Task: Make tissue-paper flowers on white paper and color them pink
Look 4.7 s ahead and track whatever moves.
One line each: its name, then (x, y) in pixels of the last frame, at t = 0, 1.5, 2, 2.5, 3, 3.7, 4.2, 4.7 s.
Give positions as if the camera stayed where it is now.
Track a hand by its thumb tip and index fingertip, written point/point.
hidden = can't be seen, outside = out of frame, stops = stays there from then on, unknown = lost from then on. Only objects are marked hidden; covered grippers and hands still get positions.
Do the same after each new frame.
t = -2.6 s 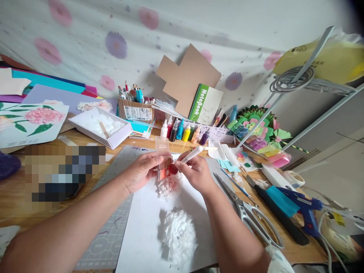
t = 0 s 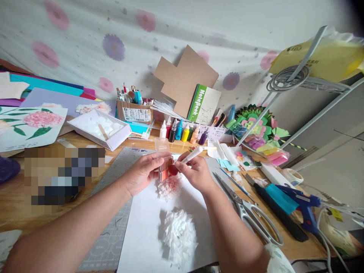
blush palette with clear lid: (164, 170) (163, 169) (154, 159) (148, 162) (151, 162) (157, 162) (167, 175) (167, 175)
white-handled makeup brush: (187, 159) (179, 162) (178, 167) (180, 177) (177, 182) (182, 184) (194, 172) (193, 174)
left hand: (165, 159)/(171, 155) (165, 159)/(170, 155) (152, 147)/(157, 147) (147, 147)/(154, 150) (151, 149)/(157, 150) (156, 151)/(161, 149) (169, 165)/(175, 162) (170, 166)/(175, 162)
right hand: (175, 164)/(177, 171) (174, 168)/(178, 174) (172, 172)/(172, 177) (175, 177)/(177, 185) (173, 181)/(176, 189) (176, 188)/(175, 191) (181, 174)/(181, 181) (179, 176)/(178, 184)

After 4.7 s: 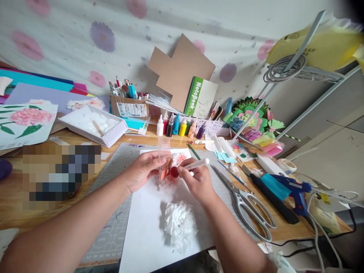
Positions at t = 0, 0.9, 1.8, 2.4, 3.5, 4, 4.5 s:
blush palette with clear lid: (165, 168) (152, 160) (135, 226) (138, 204) (141, 218) (109, 236) (71, 258)
white-handled makeup brush: (191, 166) (220, 170) (231, 248) (213, 236) (238, 244) (215, 247) (204, 246)
white paper sheet with tissue flowers: (169, 199) (169, 199) (169, 199) (169, 199) (169, 199) (162, 190) (162, 192)
left hand: (168, 159)/(173, 155) (148, 148)/(155, 146) (123, 213)/(137, 196) (127, 188)/(144, 178) (132, 198)/(147, 192) unknown
right hand: (177, 168)/(176, 176) (206, 167)/(205, 170) (215, 251)/(214, 235) (193, 230)/(191, 212) (217, 250)/(217, 226) (206, 244)/(202, 228) (198, 246)/(193, 230)

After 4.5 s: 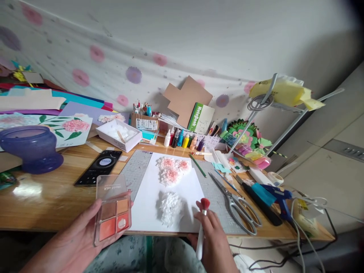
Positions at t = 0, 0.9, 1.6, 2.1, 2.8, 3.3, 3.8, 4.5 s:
blush palette with clear lid: (113, 217) (119, 192) (168, 165) (169, 165) (169, 168) (169, 170) stops
white-handled makeup brush: (202, 228) (198, 203) (187, 163) (186, 169) (184, 174) stops
white paper sheet with tissue flowers: (169, 188) (165, 176) (162, 174) stops
left hand: (99, 197)/(117, 190) (109, 176)/(118, 171) (166, 154)/(173, 157) (168, 156)/(174, 158) (172, 159)/(175, 160) (172, 161)/(175, 164) stops
right hand: (197, 230)/(193, 215) (194, 200)/(188, 202) (176, 165)/(175, 168) (174, 169)/(172, 167) (175, 177)/(174, 176) stops

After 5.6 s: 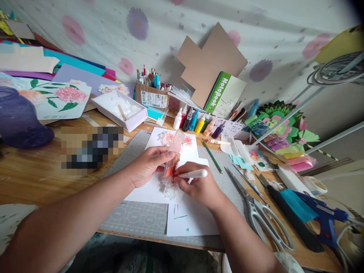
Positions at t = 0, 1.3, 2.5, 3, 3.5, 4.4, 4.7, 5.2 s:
blush palette with clear lid: (170, 167) (171, 168) (165, 160) (164, 160) (171, 166) stops
white-handled makeup brush: (189, 174) (189, 174) (195, 164) (192, 163) (193, 164) (191, 162) stops
left hand: (177, 155)/(180, 157) (178, 156)/(180, 159) (170, 146)/(173, 155) (171, 146)/(173, 154) (176, 153)/(180, 161) (174, 151)/(178, 156) stops
right hand: (179, 177)/(176, 178) (179, 178)/(177, 178) (178, 171)/(180, 176) (175, 170)/(177, 174) (177, 171)/(179, 175) (177, 166)/(176, 170) stops

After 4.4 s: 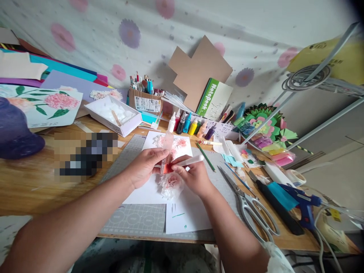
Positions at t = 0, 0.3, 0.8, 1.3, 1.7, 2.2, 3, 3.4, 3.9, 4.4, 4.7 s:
blush palette with clear lid: (166, 165) (166, 165) (167, 165) (164, 162) (161, 161) (161, 161) (165, 165) (165, 164) (166, 164) (169, 171) (170, 171)
white-handled makeup brush: (186, 162) (184, 162) (186, 161) (183, 164) (187, 162) (188, 160) (194, 173) (190, 174) (189, 175) (191, 169) (194, 165)
left hand: (170, 152)/(174, 157) (171, 153)/(174, 156) (170, 153)/(174, 157) (169, 151)/(171, 156) (166, 147)/(168, 151) (166, 148)/(169, 151) (171, 153)/(174, 154) (169, 152)/(172, 154) (170, 153)/(173, 155) (175, 160)/(179, 159) (175, 158)/(178, 161)
right hand: (173, 167)/(173, 170) (173, 167)/(173, 171) (175, 167)/(174, 172) (173, 169)/(174, 174) (176, 167)/(176, 172) (176, 164)/(176, 171) (179, 178)/(180, 183) (180, 180)/(181, 183) (179, 178)/(183, 181) (179, 172)/(182, 176) (179, 169)/(181, 175)

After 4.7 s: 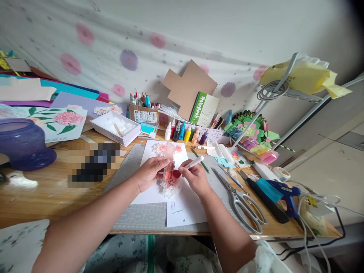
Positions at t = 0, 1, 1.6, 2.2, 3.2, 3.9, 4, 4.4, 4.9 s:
blush palette with clear lid: (168, 171) (168, 168) (168, 170) (162, 164) (168, 170) (165, 165) (165, 166) (160, 161) (159, 163)
white-handled makeup brush: (188, 165) (185, 167) (183, 174) (183, 176) (183, 170) (182, 175) (181, 178) (179, 169) (176, 173)
left hand: (171, 160)/(174, 163) (170, 157)/(175, 160) (171, 159)/(175, 161) (164, 152)/(168, 155) (172, 160)/(175, 163) (168, 155)/(170, 161) (168, 154)/(170, 159) (163, 150)/(166, 155) (163, 151)/(166, 154)
right hand: (176, 169)/(178, 175) (177, 168)/(178, 175) (177, 177)/(178, 184) (176, 179)/(176, 185) (177, 171)/(180, 178) (175, 178)/(177, 185) (174, 179)/(176, 188) (171, 173)/(172, 179) (168, 175)/(168, 180)

